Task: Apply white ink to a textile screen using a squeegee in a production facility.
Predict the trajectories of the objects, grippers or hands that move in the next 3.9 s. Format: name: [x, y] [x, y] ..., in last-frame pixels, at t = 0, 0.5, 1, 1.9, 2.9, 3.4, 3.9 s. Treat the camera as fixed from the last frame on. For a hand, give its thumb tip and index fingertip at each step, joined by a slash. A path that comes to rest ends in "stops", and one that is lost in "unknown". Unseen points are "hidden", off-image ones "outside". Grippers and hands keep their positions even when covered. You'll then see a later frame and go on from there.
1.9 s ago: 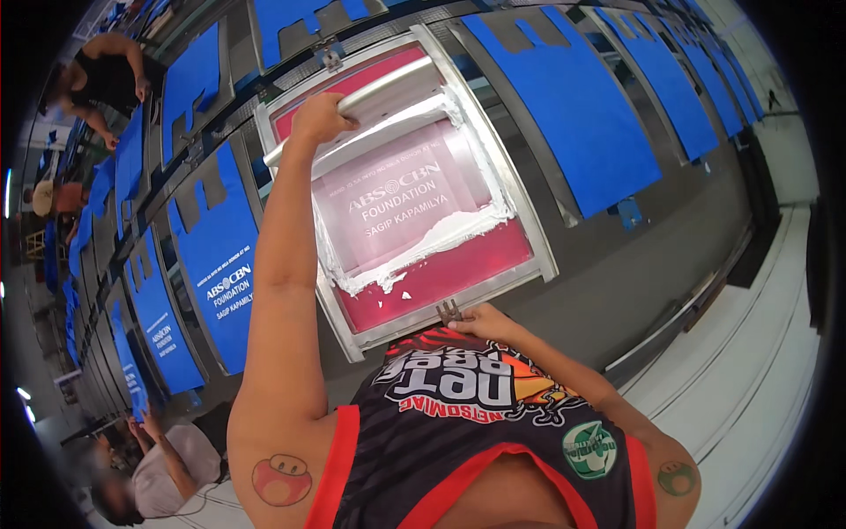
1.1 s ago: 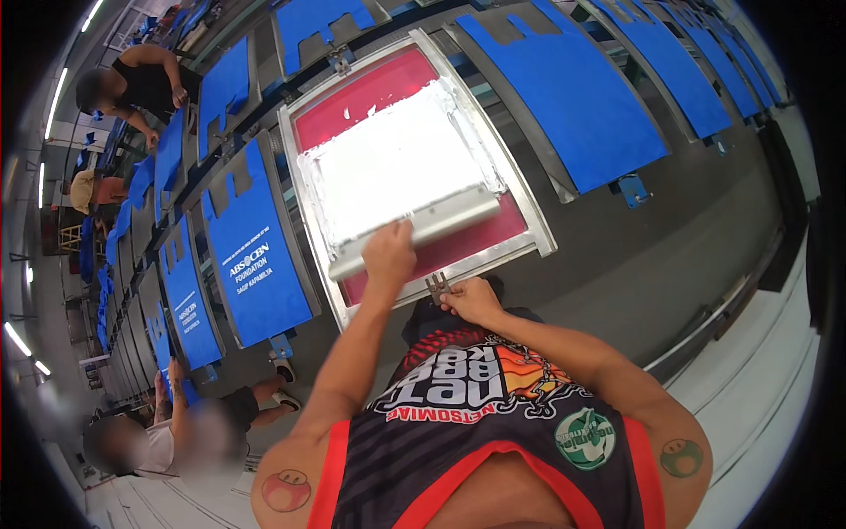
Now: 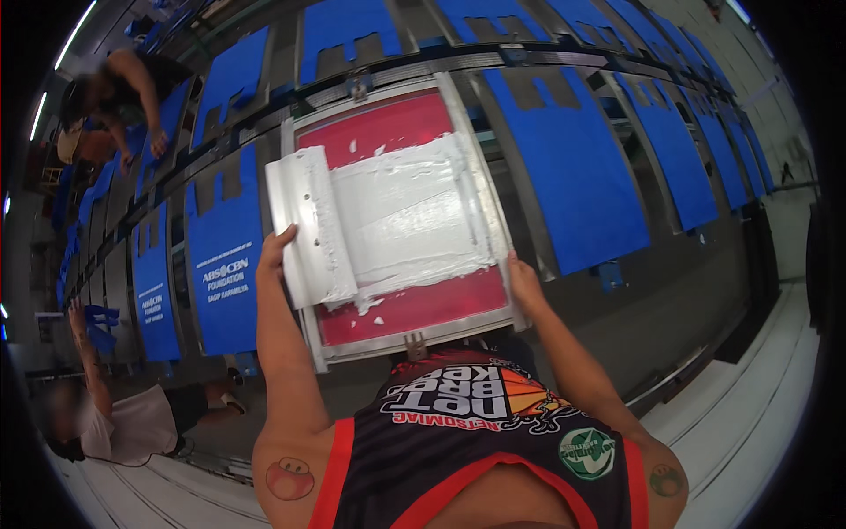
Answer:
aluminum screen printing frame with red mesh: [400, 216] [548, 189] [564, 176] [557, 177] [545, 178] stops
metal squeegee: [309, 227] [455, 175] [494, 170] [579, 203] [565, 226] [558, 202] [529, 124]
left hand: [294, 226]/[297, 226] [445, 170]/[441, 171] [492, 166]/[483, 165] [571, 213]/[572, 198] [507, 228]/[507, 214] [506, 216]/[506, 213] [527, 129]/[519, 114]
right hand: [512, 253]/[506, 264] [632, 231]/[620, 245] [637, 208]/[630, 220] [584, 288]/[582, 296] [610, 217]/[605, 213] [602, 190]/[601, 192] [595, 273]/[600, 275]

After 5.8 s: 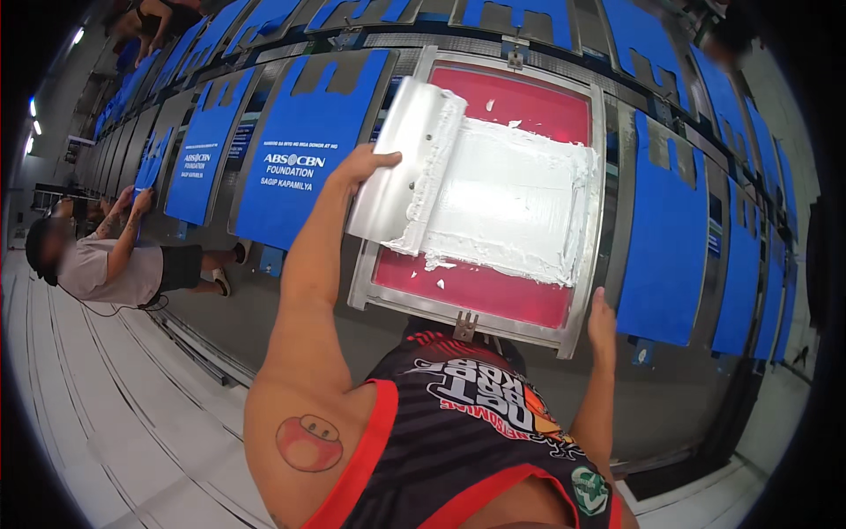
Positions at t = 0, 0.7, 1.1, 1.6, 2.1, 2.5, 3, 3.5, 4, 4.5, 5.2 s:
aluminum screen printing frame with red mesh: [489, 196] [515, 192] [499, 186] [496, 181] [500, 185] [499, 182] [499, 182] [499, 182] [499, 182] [496, 197] [505, 188]
metal squeegee: [407, 165] [424, 150] [415, 153] [453, 137] [496, 206] [499, 239] [496, 179] [487, 233] [524, 128] [516, 113] [480, 266]
left hand: [403, 156]/[402, 157] [411, 140]/[417, 143] [407, 141]/[412, 144] [448, 159]/[443, 136] [480, 220]/[482, 198] [463, 243]/[463, 225] [428, 174]/[423, 160] [413, 215]/[416, 205] [478, 125]/[474, 105] [507, 121]/[509, 102] [464, 259]/[477, 251]
right hand: [592, 288]/[584, 296] [601, 288]/[586, 296] [589, 275]/[579, 286] [469, 335]/[468, 339] [467, 326]/[469, 333] [551, 269]/[559, 241] [566, 203]/[567, 197] [564, 250]/[563, 242] [570, 150]/[584, 125] [461, 331]/[462, 334] [459, 326]/[457, 329]

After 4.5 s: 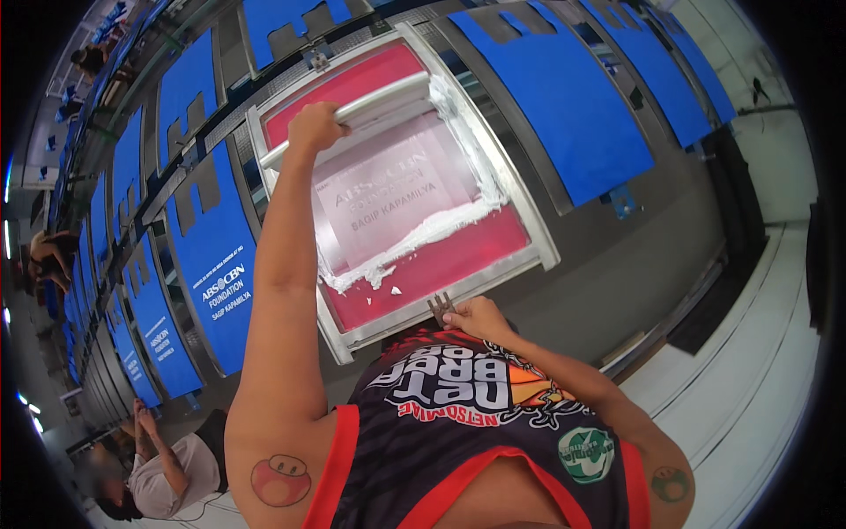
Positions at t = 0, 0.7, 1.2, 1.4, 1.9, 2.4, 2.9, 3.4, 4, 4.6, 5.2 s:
aluminum screen printing frame with red mesh: [390, 192] [390, 179] [387, 182] [383, 185] [417, 173] [515, 115] [519, 121] [522, 120] [513, 118] stops
metal squeegee: [350, 116] [414, 257] [388, 192] [325, 188] [308, 207] [432, 115] [439, 118] [569, 129] [566, 143] [556, 171] [548, 157]
left hand: [348, 129]/[338, 113] [397, 262]/[402, 248] [376, 197]/[375, 189] [321, 196]/[305, 186] [297, 207]/[300, 203] [422, 111]/[422, 115] [437, 120]/[419, 119] [563, 146]/[557, 127] [560, 158]/[556, 143] [510, 203]/[507, 195] [492, 178]/[491, 171]
right hand: [444, 317]/[450, 318] [442, 314]/[444, 317] [446, 314]/[458, 317] [476, 258]/[489, 272] [548, 189]/[543, 204] [621, 142]/[617, 154] [626, 146]/[627, 142] [582, 227]/[581, 237] [579, 229]/[580, 239] [602, 155]/[599, 151] [593, 133]/[589, 134]

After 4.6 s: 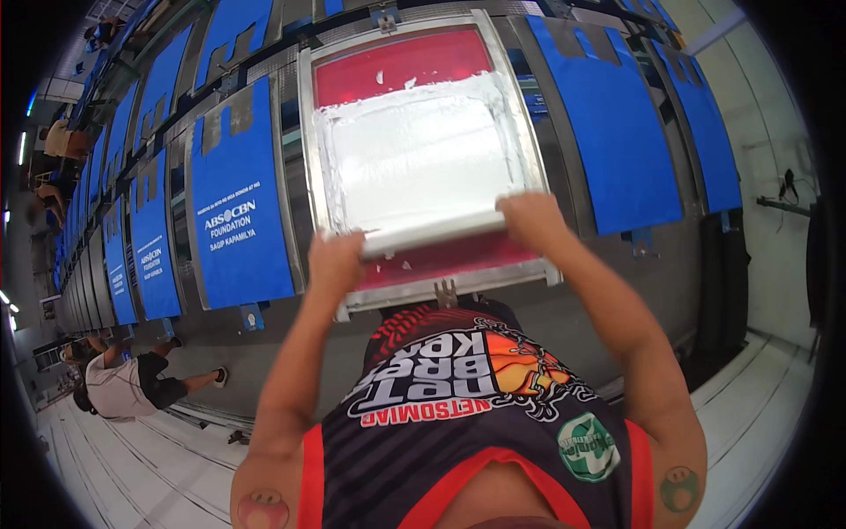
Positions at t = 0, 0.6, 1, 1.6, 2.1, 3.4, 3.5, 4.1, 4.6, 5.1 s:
aluminum screen printing frame with red mesh: [420, 155] [420, 155] [420, 155] [420, 155] [417, 168] [415, 163] [418, 162] [423, 156] [595, 150] [604, 139]
metal squeegee: [431, 233] [428, 214] [429, 232] [407, 134] [399, 76] [399, 113] [404, 139] [325, 163] [501, 121] [523, 114]
left hand: [363, 256]/[360, 249] [356, 226]/[356, 218] [351, 238]/[356, 229] [339, 156]/[339, 148] [394, 88]/[391, 65] [393, 120]/[399, 108] [397, 138]/[402, 132] [306, 160]/[311, 160] [494, 111]/[489, 113] [521, 106]/[511, 106]
right hand: [509, 223]/[509, 216] [507, 193]/[502, 193] [501, 181]/[490, 164] [484, 127]/[481, 114] [453, 309]/[467, 311] [437, 298]/[437, 303] [438, 300]/[441, 306] [542, 201]/[531, 212] [666, 203]/[651, 212] [666, 180]/[653, 192]

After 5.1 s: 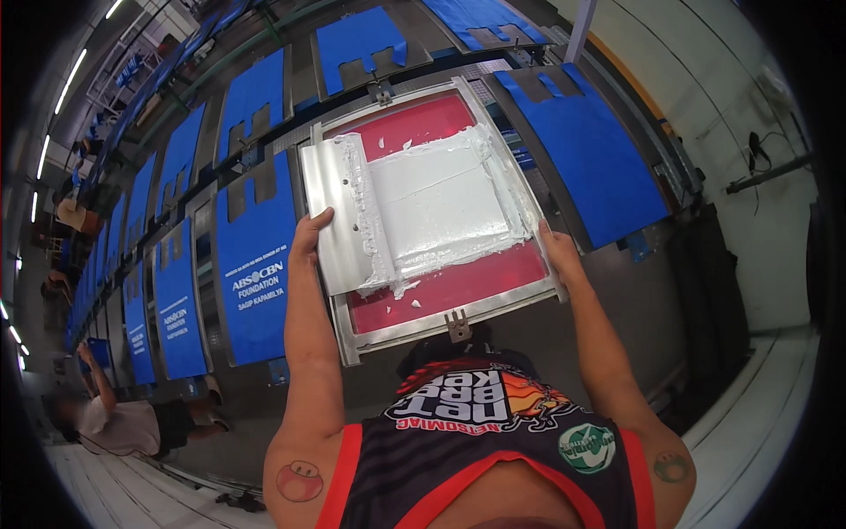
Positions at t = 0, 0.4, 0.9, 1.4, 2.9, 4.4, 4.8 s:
metal squeegee: [344, 216] [352, 204] [439, 234] [438, 261] [410, 164] [432, 248] [434, 248]
left hand: [331, 211]/[335, 210] [355, 209]/[344, 201] [429, 245]/[433, 229] [385, 291]/[378, 279] [412, 173]/[408, 154] [390, 277]/[382, 264] [360, 282]/[353, 263]
right hand: [540, 223]/[538, 241] [493, 329]/[498, 337] [467, 331]/[473, 341] [514, 248]/[510, 237] [464, 191]/[475, 183] [469, 332]/[469, 338] [548, 227]/[542, 242]

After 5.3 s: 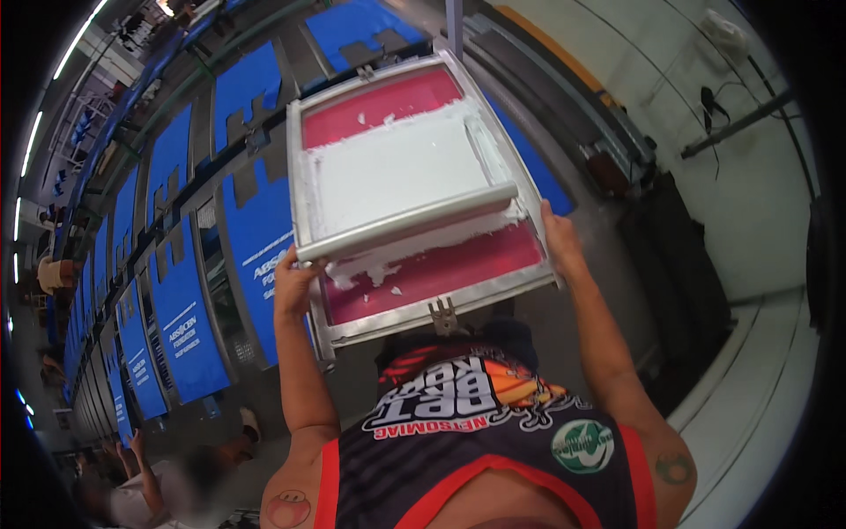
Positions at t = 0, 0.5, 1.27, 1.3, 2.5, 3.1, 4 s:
aluminum screen printing frame with red mesh: [412, 192] [465, 169] [476, 170] [475, 169] [465, 151] stops
metal squeegee: [407, 222] [462, 195] [474, 201] [473, 201] [495, 228] [476, 187] [431, 123]
left hand: [326, 262]/[315, 243] [398, 240]/[385, 226] [409, 236]/[393, 222] [409, 237]/[394, 223] [428, 263]/[433, 252] [415, 227]/[418, 217] [432, 128]/[426, 114]
right hand: [546, 201]/[540, 227] [568, 171]/[568, 194] [567, 171]/[566, 186] [568, 171]/[566, 187] [557, 200]/[547, 196] [539, 167]/[532, 161] [529, 198]/[538, 206]

